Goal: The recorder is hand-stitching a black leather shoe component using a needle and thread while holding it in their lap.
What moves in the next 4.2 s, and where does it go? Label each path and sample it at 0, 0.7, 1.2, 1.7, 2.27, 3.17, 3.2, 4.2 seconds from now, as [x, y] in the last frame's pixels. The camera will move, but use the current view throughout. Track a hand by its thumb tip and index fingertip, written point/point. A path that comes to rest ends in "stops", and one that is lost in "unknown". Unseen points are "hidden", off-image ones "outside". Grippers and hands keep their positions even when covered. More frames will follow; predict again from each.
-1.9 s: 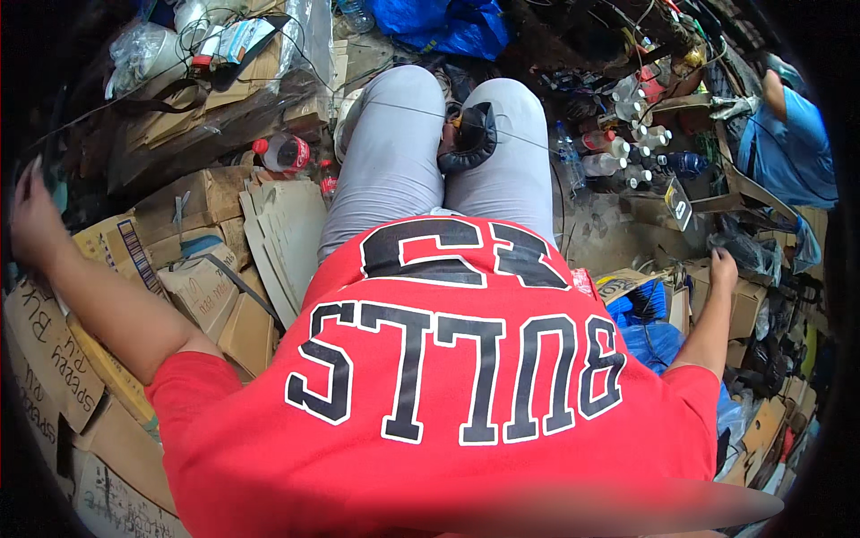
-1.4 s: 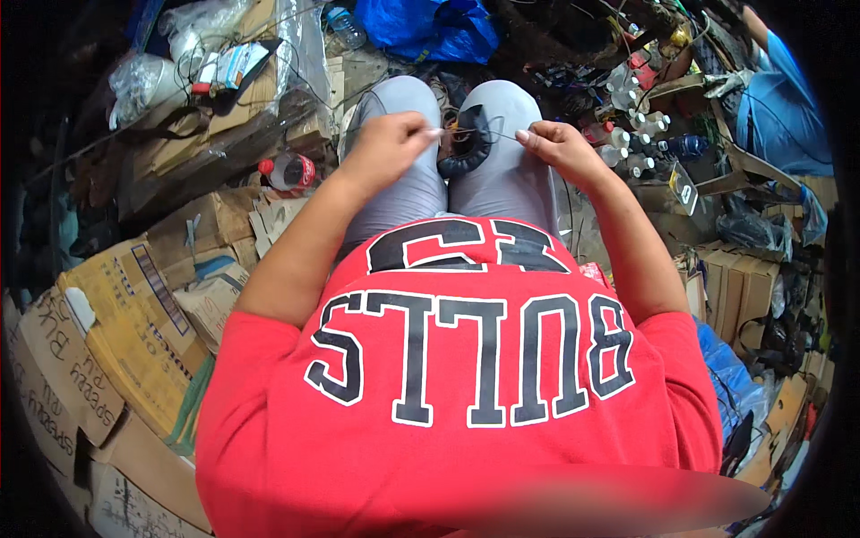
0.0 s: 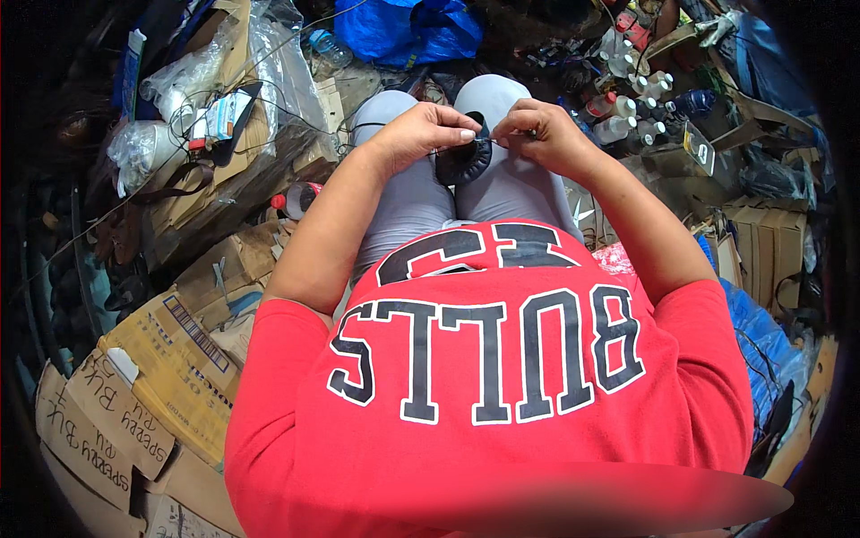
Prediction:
long black thread: [489, 139] [489, 134] [511, 108] [505, 127] [556, 182] [556, 182] [556, 182] [526, 151]
metal sewing needle: hidden hidden [548, 87] hidden hidden hidden hidden [513, 135]
left hand: [473, 136]/[479, 133] [472, 128]/[470, 108] [435, 101]/[438, 119] [349, 93]/[372, 111] [467, 189]/[471, 164] [482, 142]/[480, 129] [485, 138]/[483, 125] [500, 128]/[503, 121]
right hand: [509, 142]/[498, 137] [505, 126]/[501, 130] [561, 60]/[533, 67] [587, 124]/[581, 121] [484, 137]/[501, 124] [502, 136]/[516, 145] [501, 144]/[516, 155] [542, 149]/[528, 138]

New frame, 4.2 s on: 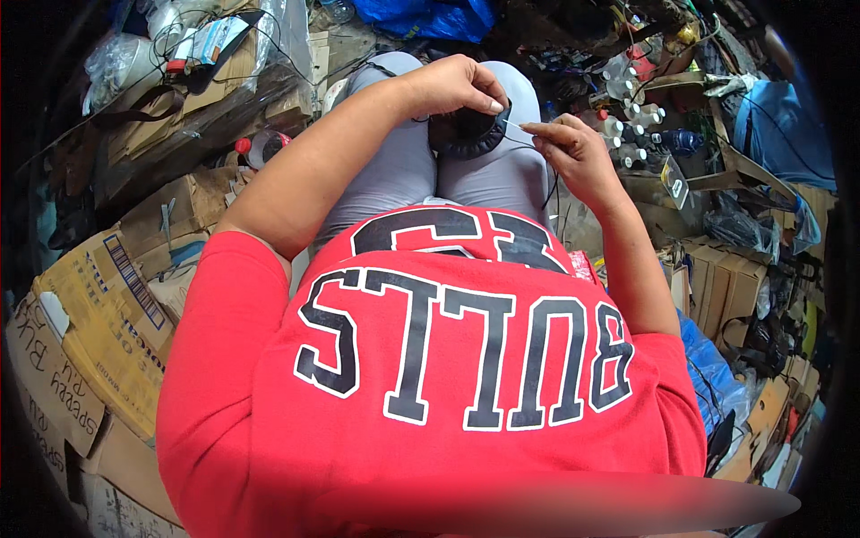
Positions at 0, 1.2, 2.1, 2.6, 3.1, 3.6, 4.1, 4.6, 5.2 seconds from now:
long black thread: [521, 143] [522, 145] [511, 152] [525, 146] [524, 146] [545, 165] [538, 151] [522, 144] [536, 105]
left hand: [504, 113]/[506, 108] [492, 119]/[504, 114] [463, 122]/[473, 114] [461, 118]/[478, 114] [469, 123]/[482, 118] [468, 127]/[478, 116] [473, 120]/[469, 118] [479, 118]/[483, 114] [483, 119]/[485, 114]
right hand: [538, 144]/[527, 130] [521, 138]/[510, 127] [517, 159]/[504, 132] [526, 133]/[508, 125] [525, 138]/[508, 128] [513, 139]/[502, 121] [513, 128]/[518, 126] [557, 142]/[558, 144] [572, 99]/[574, 96]

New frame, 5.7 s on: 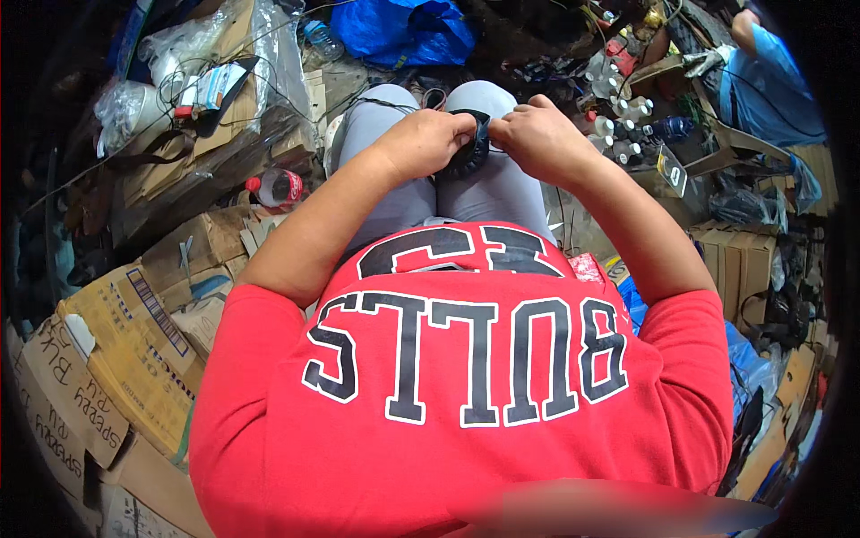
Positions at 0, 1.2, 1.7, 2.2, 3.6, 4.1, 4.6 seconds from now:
long black thread: [492, 139] [493, 138] [486, 139] [495, 136] [506, 170] [536, 175] [494, 136]
left hand: [461, 140]/[463, 134] [80, 147]/[71, 149] [433, 142]/[422, 147] [327, 115]/[320, 94] [469, 146]/[489, 135] [469, 131]/[472, 120] [377, 130]/[367, 138]
right hand: [507, 140]/[507, 140] [691, 215]/[696, 213] [511, 146]/[515, 157] [567, 135]/[558, 123] [509, 143]/[497, 143] [499, 149]/[496, 143] [745, 151]/[726, 110]

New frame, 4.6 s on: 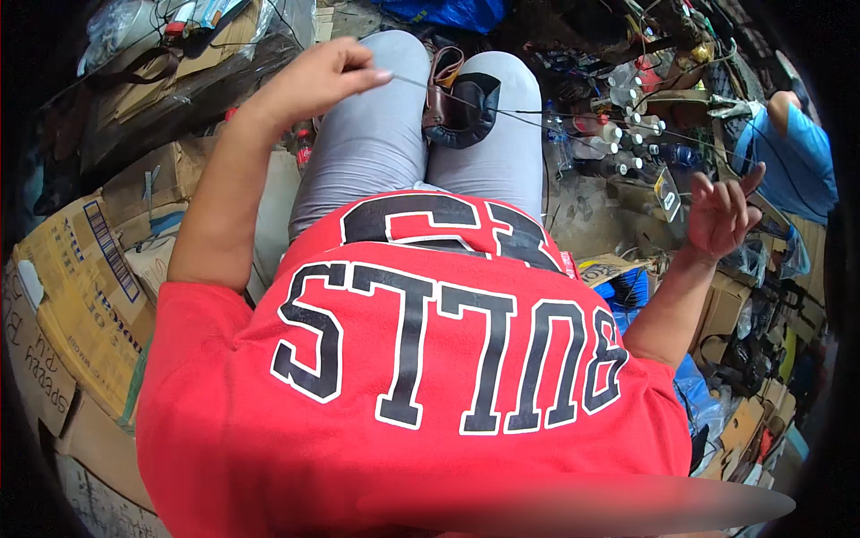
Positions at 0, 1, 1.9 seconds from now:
black leather shoe piece: [465, 109] [465, 109] [483, 116]
long black thread: [513, 116] [520, 124] [531, 165]
left hand: [385, 79]/[371, 85] [384, 89]/[395, 74] [461, 119]/[465, 94]
right hand: [757, 213]/[751, 170] [619, 118]/[632, 97] [506, 125]/[524, 138]

